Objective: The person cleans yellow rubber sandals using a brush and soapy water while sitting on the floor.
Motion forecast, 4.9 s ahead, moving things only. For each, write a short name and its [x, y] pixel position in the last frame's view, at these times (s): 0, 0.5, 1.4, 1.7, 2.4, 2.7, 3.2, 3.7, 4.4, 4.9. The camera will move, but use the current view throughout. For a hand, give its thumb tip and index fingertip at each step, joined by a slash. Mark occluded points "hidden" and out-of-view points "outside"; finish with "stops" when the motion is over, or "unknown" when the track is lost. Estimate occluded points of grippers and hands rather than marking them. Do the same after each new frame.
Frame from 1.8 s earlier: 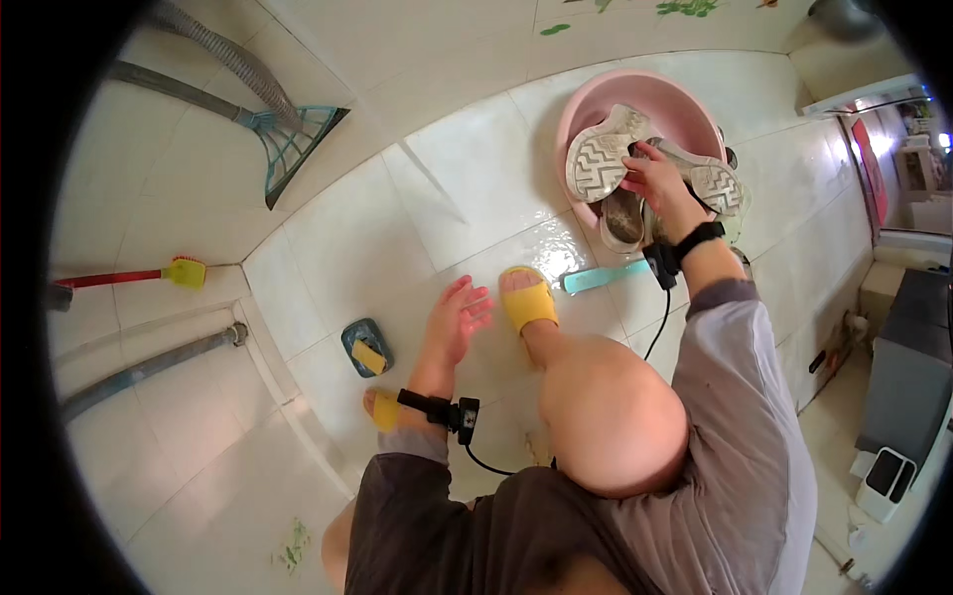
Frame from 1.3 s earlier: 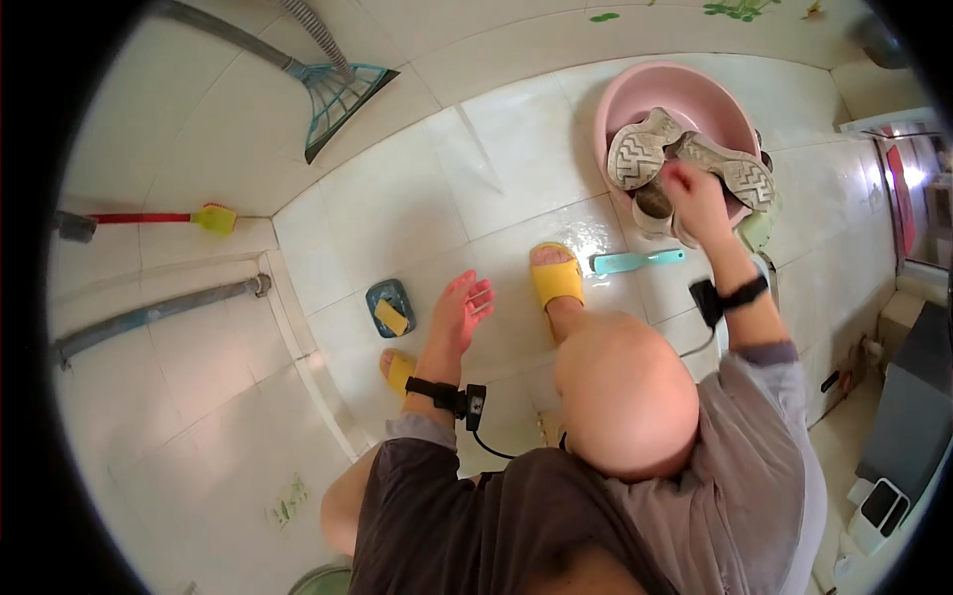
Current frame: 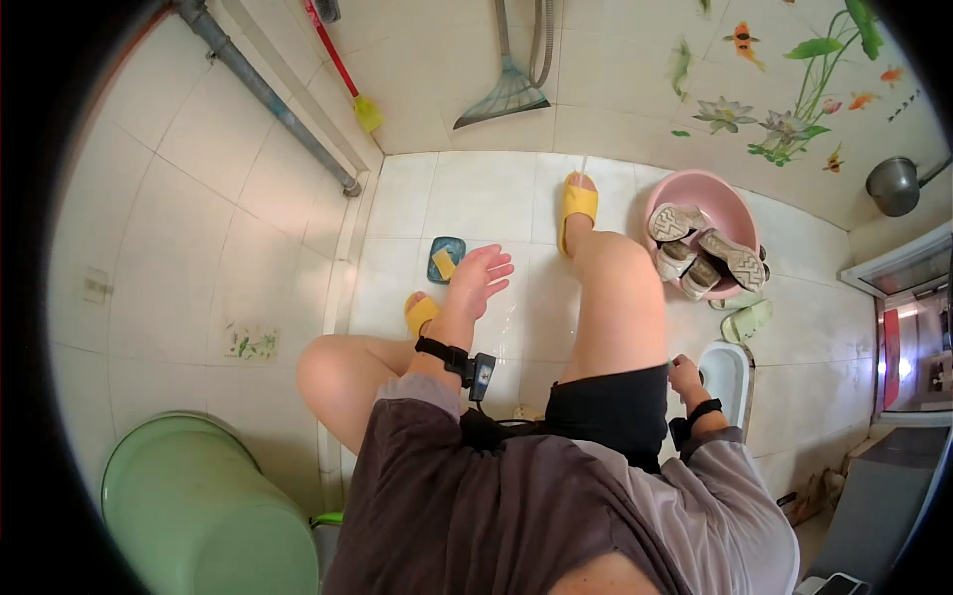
turquoise scrub brush: hidden hidden [649, 99] outside outside [532, 118] [467, 251] [459, 262] [457, 270] [516, 226]
left hand: [495, 248]/[500, 248] [493, 248]/[494, 248] [489, 252]/[490, 253] [471, 264]/[473, 266] [457, 282]/[458, 285] [455, 287]/[457, 289] [464, 297]/[423, 290] [460, 297]/[424, 276] [462, 295]/[426, 278] [458, 293]/[421, 272]
right hand: [667, 367]/[673, 366] [666, 348]/[671, 345] [676, 142]/[687, 140] [632, 27]/[632, 13] outside [569, 139]/[577, 136] [497, 252]/[502, 249] [486, 264]/[494, 264] [483, 272]/[492, 273] [534, 243]/[539, 250]

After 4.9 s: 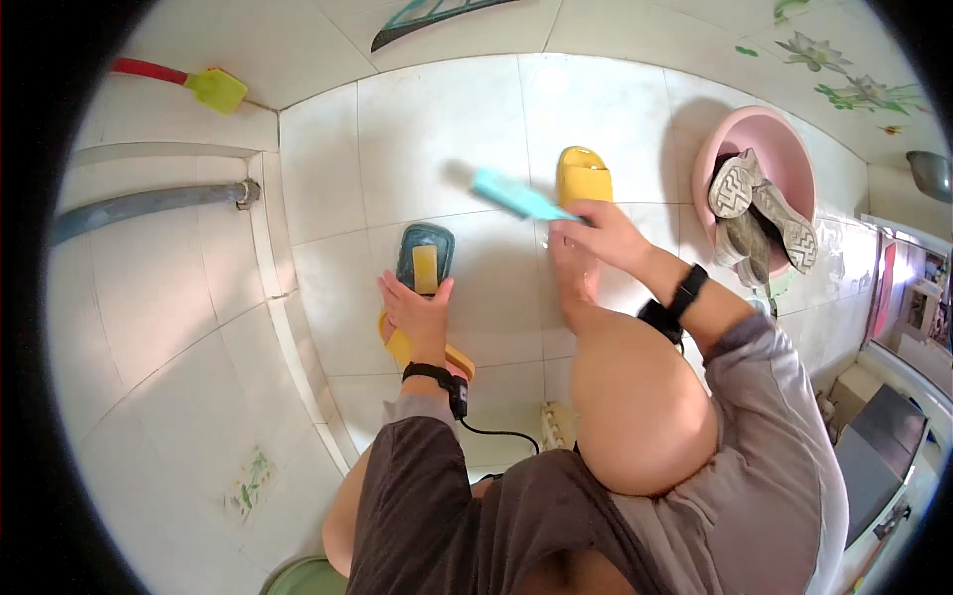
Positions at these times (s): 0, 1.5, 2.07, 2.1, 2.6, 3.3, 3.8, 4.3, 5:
turquoise scrub brush: [521, 198] [631, 164] [616, 245] [614, 243] [600, 208] [583, 196] [596, 233] [576, 206] [584, 215]
yellow rubber sandal: [584, 178] [576, 192] [564, 180] stops
left hand: [444, 281]/[386, 271] [492, 267]/[474, 242] [586, 268]/[584, 233] [586, 270]/[583, 230] [579, 274]/[583, 234] stops
right hand: [556, 227]/[559, 225] [599, 195]/[610, 197] [644, 270]/[645, 274] [640, 273]/[641, 277] [620, 227]/[618, 226] [598, 219]/[601, 223] [619, 255]/[615, 245] [589, 224]/[590, 223] [601, 229]/[598, 231]

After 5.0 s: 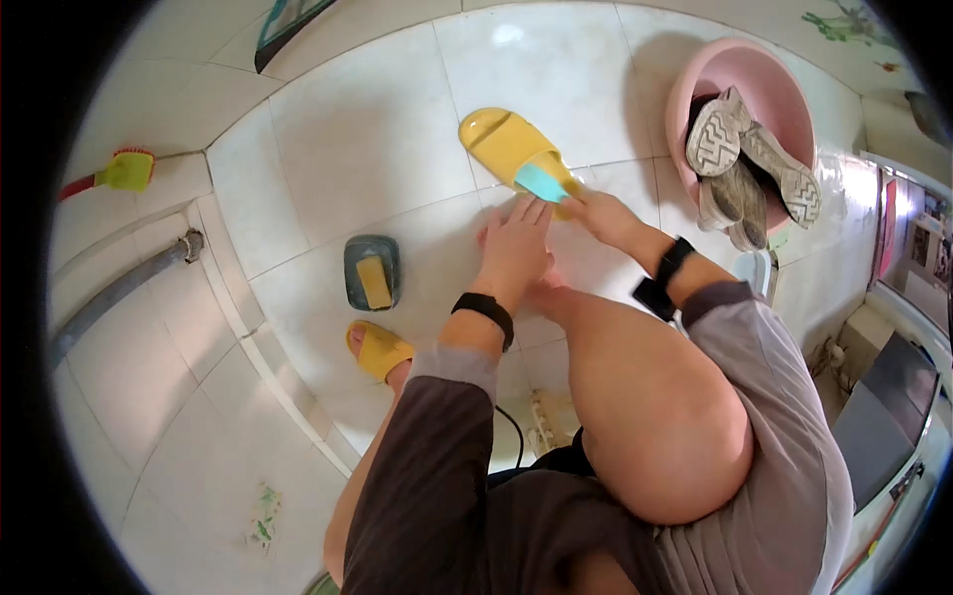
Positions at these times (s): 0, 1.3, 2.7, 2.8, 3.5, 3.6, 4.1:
turquoise scrub brush: [543, 186] [555, 175] [554, 175] [554, 182] [552, 201] [571, 185] [563, 174]
left hand: [545, 256]/[547, 206] [543, 263]/[545, 207] [531, 239]/[535, 199] [533, 230]/[536, 188] [512, 210]/[523, 170] [510, 212]/[521, 171] [530, 216]/[526, 164]
right hand: [564, 202]/[564, 201] [577, 189]/[581, 187] [583, 219]/[585, 216] [577, 219]/[579, 216] [582, 216]/[583, 213] [591, 208]/[591, 203] [586, 198]/[593, 195]

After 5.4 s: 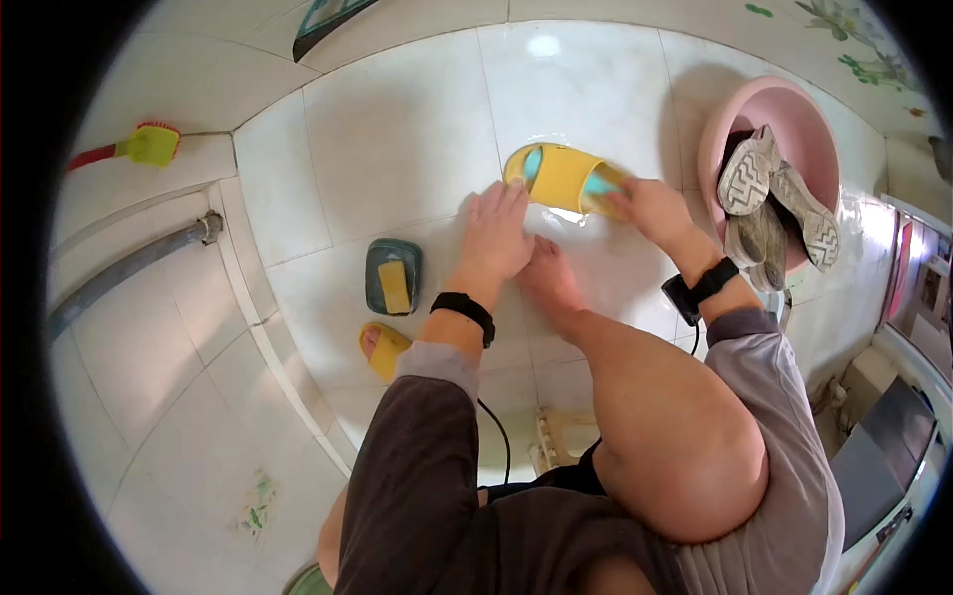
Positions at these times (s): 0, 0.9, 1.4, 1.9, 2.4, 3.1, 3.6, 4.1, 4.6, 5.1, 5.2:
turquoise scrub brush: [596, 184] [602, 176] [605, 201] [596, 211] [548, 196] [544, 136] [514, 162] [527, 173] [540, 173] [555, 175] [502, 222]
yellow rubber sandal: [566, 178] [567, 177] [573, 175] [575, 187] [518, 174] [533, 163] [523, 149] [500, 169] [522, 200] [524, 220] [524, 208]
left hand: [528, 234]/[524, 191] [526, 229]/[525, 187] [525, 226]/[522, 187] [541, 185]/[544, 181] [514, 202]/[517, 179] [478, 164]/[518, 143] [460, 168]/[503, 145] [507, 203]/[512, 190] [538, 228]/[541, 231] [534, 251]/[539, 244] [532, 251]/[537, 244]
right hand: [609, 196]/[620, 195] [612, 195]/[624, 196] [620, 217]/[631, 215] [622, 231]/[630, 248] [604, 219]/[604, 227] [572, 179]/[581, 196] [558, 188]/[573, 206] [570, 192]/[586, 209] [579, 186]/[599, 205] [578, 198]/[596, 218] [562, 212]/[582, 229]

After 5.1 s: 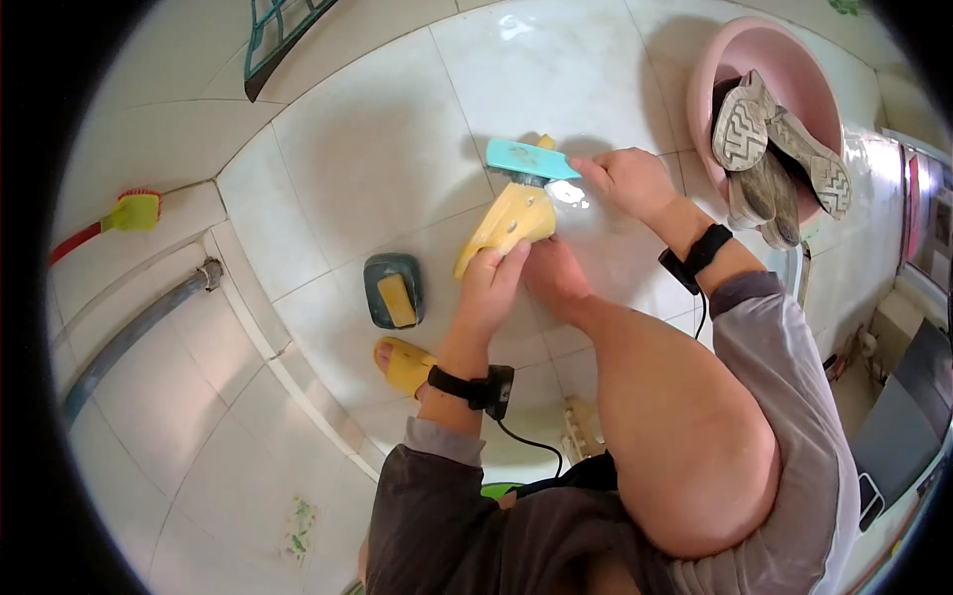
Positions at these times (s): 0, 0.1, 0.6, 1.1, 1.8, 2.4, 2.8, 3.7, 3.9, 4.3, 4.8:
turquoise scrub brush: [535, 161] [489, 220] [564, 136] [562, 138] [543, 151] [466, 236] [529, 203] [542, 193] [483, 213] [538, 185] [515, 194]
yellow rubber sandal: [511, 214] [508, 202] [516, 213] [503, 217] [490, 220] [532, 245] [511, 243] [529, 235] [550, 232] [528, 228] [523, 232]
left hand: [526, 244]/[531, 235] [523, 244]/[529, 236] [521, 242]/[524, 239] [507, 243]/[511, 237] [501, 239]/[507, 232] [526, 232]/[521, 223] [529, 250]/[514, 237] [555, 245]/[538, 249] [556, 239]/[537, 243] [549, 238]/[526, 248] [542, 247]/[516, 253]
right hand: [562, 181]/[587, 197] [548, 199]/[575, 212] [578, 163]/[596, 179] [584, 158]/[599, 181] [582, 163]/[599, 183] [532, 202]/[560, 204] [562, 196]/[594, 206] [572, 186]/[612, 196] [547, 188]/[593, 186] [567, 178]/[610, 189] [556, 190]/[590, 199]

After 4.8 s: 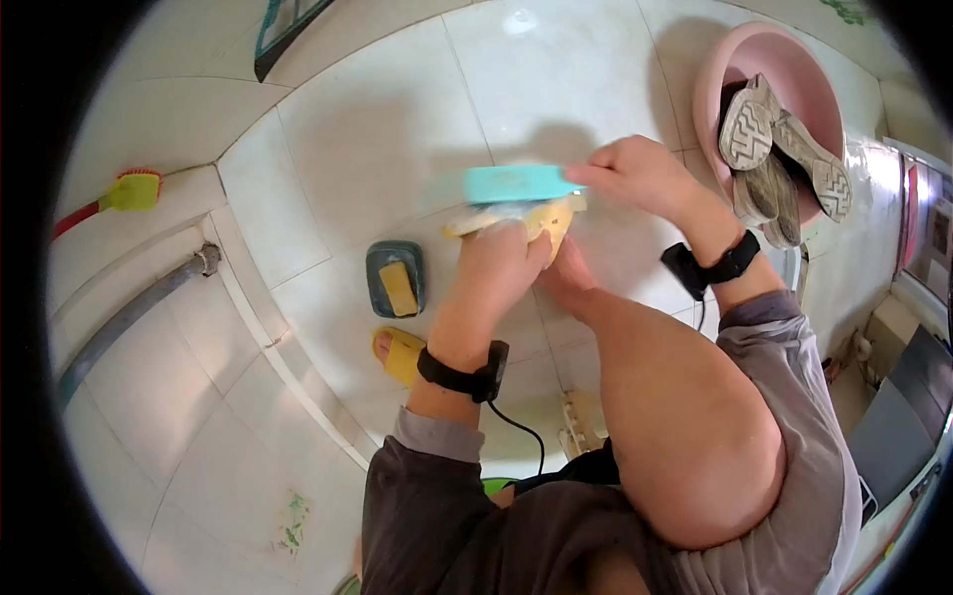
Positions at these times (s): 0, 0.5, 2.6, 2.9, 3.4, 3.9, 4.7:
turquoise scrub brush: [524, 183] [521, 185] [574, 138] [556, 142] [564, 141] [525, 228] [529, 258]
yellow rubber sandal: [530, 222] [503, 225] [498, 171] [498, 159] [518, 219] [515, 207] [516, 215]
left hand: [550, 237]/[521, 243] [527, 223]/[514, 227] [474, 215]/[483, 207] [509, 201]/[487, 167] [516, 212]/[512, 205] [487, 179]/[505, 194] [477, 176]/[495, 192]
right hand: [566, 180]/[597, 192] [573, 193]/[578, 206] [602, 162]/[602, 180] [591, 169]/[589, 188] [604, 159]/[601, 172] [564, 215]/[583, 220] [566, 237]/[573, 231]

